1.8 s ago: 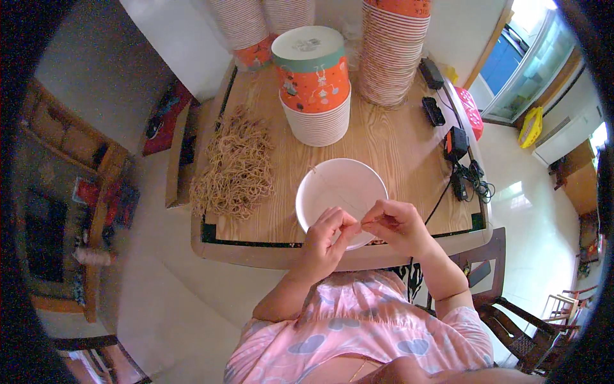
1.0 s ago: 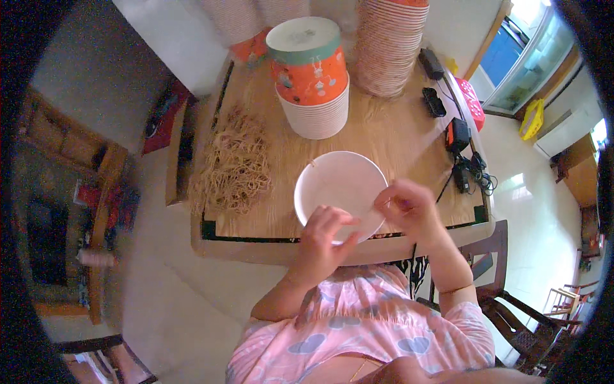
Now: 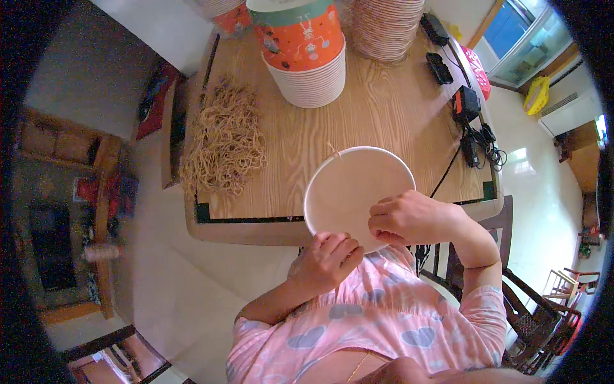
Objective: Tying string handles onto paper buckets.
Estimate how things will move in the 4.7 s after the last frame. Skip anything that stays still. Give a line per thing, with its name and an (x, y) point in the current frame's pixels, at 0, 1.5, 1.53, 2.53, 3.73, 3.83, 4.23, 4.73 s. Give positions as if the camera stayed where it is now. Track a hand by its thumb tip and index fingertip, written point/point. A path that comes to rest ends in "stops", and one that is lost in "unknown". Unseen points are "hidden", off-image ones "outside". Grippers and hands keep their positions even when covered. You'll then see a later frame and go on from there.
orange paper bucket with white inside: (359, 199) (357, 148) (357, 148) (364, 158) (355, 157) (347, 157) (343, 144) (356, 144)
tan twine string: (347, 187) (357, 152) (358, 152) (359, 177) (336, 176) (326, 170) (319, 162) (323, 154)
left hand: (354, 260)/(358, 250) (358, 202)/(364, 207) (359, 201)/(366, 205) (372, 222)/(374, 223) (371, 238)/(368, 234) (354, 223)/(353, 212) (352, 199)/(356, 196) (355, 203)/(354, 197)
right hand: (384, 240)/(385, 230) (380, 204)/(375, 195) (379, 206)/(375, 195) (392, 220)/(395, 213) (366, 214)/(363, 209) stops

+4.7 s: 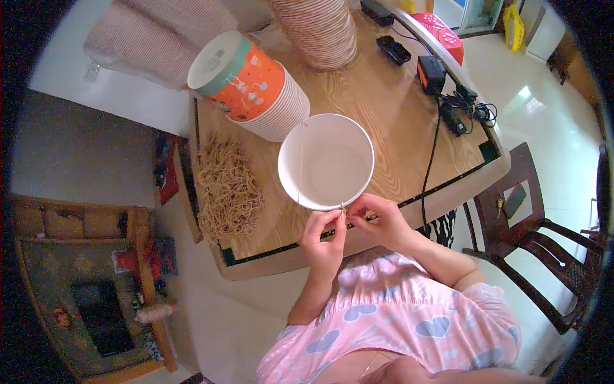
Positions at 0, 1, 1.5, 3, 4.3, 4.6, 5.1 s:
tan twine string: (299, 182) (310, 186) (318, 188) (321, 188) (321, 188) (331, 188) (331, 188)
left hand: (342, 216)/(339, 212) (352, 229)/(351, 225) (349, 228)/(348, 223) (351, 219)/(352, 215) (359, 222)/(356, 217) stops
right hand: (354, 219)/(353, 215) (358, 220)/(358, 214) (359, 219)/(358, 214) (365, 216)/(364, 211) (370, 223)/(372, 215) (370, 225)/(372, 217) (369, 219)/(368, 213)

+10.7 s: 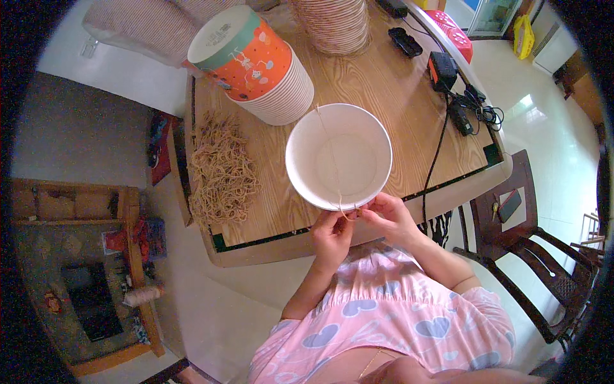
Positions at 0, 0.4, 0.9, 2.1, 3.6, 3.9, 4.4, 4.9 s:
orange paper bucket with white inside: (339, 157) (339, 155) (338, 153) (339, 154) (338, 150) (337, 147) stops
tan twine string: (338, 182) (336, 178) (336, 177) (341, 179) (346, 177) (345, 175) (344, 170) (351, 169)
left hand: (351, 216)/(349, 208) (350, 213)/(349, 206) (351, 216)/(350, 208) (352, 209)/(351, 206) (348, 203)/(347, 209) (348, 199)/(349, 205) (348, 197)/(349, 200) (355, 199)/(360, 199)
right hand: (363, 213)/(360, 211) (362, 211)/(359, 203) (362, 210)/(360, 205) (362, 215)/(361, 214) (367, 216)/(366, 217) (367, 215)/(366, 216) (370, 212)/(375, 205) (381, 204)/(381, 202)

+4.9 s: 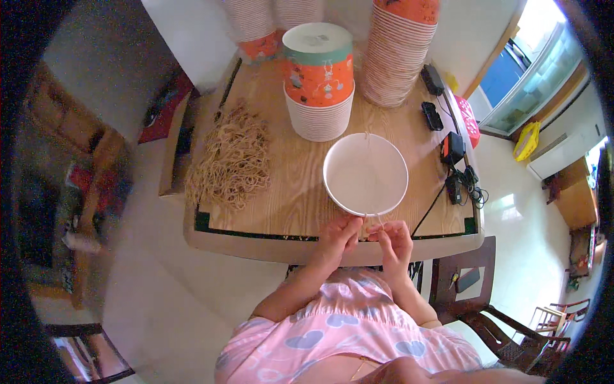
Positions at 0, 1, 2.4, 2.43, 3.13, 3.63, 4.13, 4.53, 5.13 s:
orange paper bucket with white inside: (366, 175) (365, 175) (354, 160) (354, 160) (355, 157) (358, 156) (355, 153) (358, 161) (373, 196)
tan twine string: (366, 196) (369, 197) (384, 186) (384, 187) (377, 168) (379, 169) (379, 167) (398, 171) (413, 154)
left hand: (359, 223)/(362, 225) (364, 221)/(362, 227) (365, 201)/(364, 196) (365, 200)/(365, 195) (366, 202)/(367, 194) (361, 198)/(364, 187) (363, 198)/(363, 192) (352, 207)/(353, 203) (356, 239)/(355, 234)
right hand: (381, 232)/(382, 230) (379, 234)/(382, 233) (393, 206)/(398, 200) (394, 207)/(400, 200) (368, 207)/(369, 207) (371, 208)/(374, 212) (372, 208)/(375, 212) (401, 204)/(405, 196) (429, 153)/(429, 150)

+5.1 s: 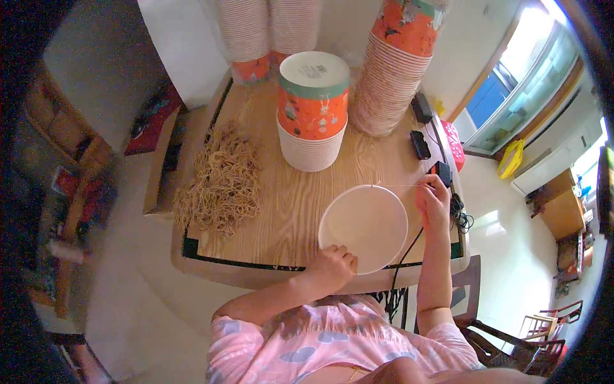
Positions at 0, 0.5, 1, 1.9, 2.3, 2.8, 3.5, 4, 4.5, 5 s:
orange paper bucket with white inside: (364, 228) (388, 197) outside (411, 13) (407, 17) stops
tan twine string: (403, 186) (425, 175) hidden hidden hidden hidden hidden hidden hidden hidden
orange paper bucket with white inside: (313, 96) (313, 96) (313, 96) (313, 96) (313, 96) (313, 96) (313, 96) (321, 96) (313, 87) (332, 99)
left hand: (347, 269)/(346, 264) (354, 255)/(366, 240) (354, 235)/(355, 229) (356, 241)/(355, 236) (356, 242)/(355, 236) (358, 245)/(358, 239) (345, 213)/(346, 208) (284, 121)/(284, 124) (280, 114)/(278, 117) (274, 97)/(272, 94)
right hand: (419, 186)/(419, 183) (432, 175)/(427, 161) outside (441, 7)/outside (436, 10)/outside (425, 21)/(433, 1) (417, 41)/(424, 20) (356, 114)/(354, 118) (348, 107)/(347, 111) (368, 85)/(360, 78)

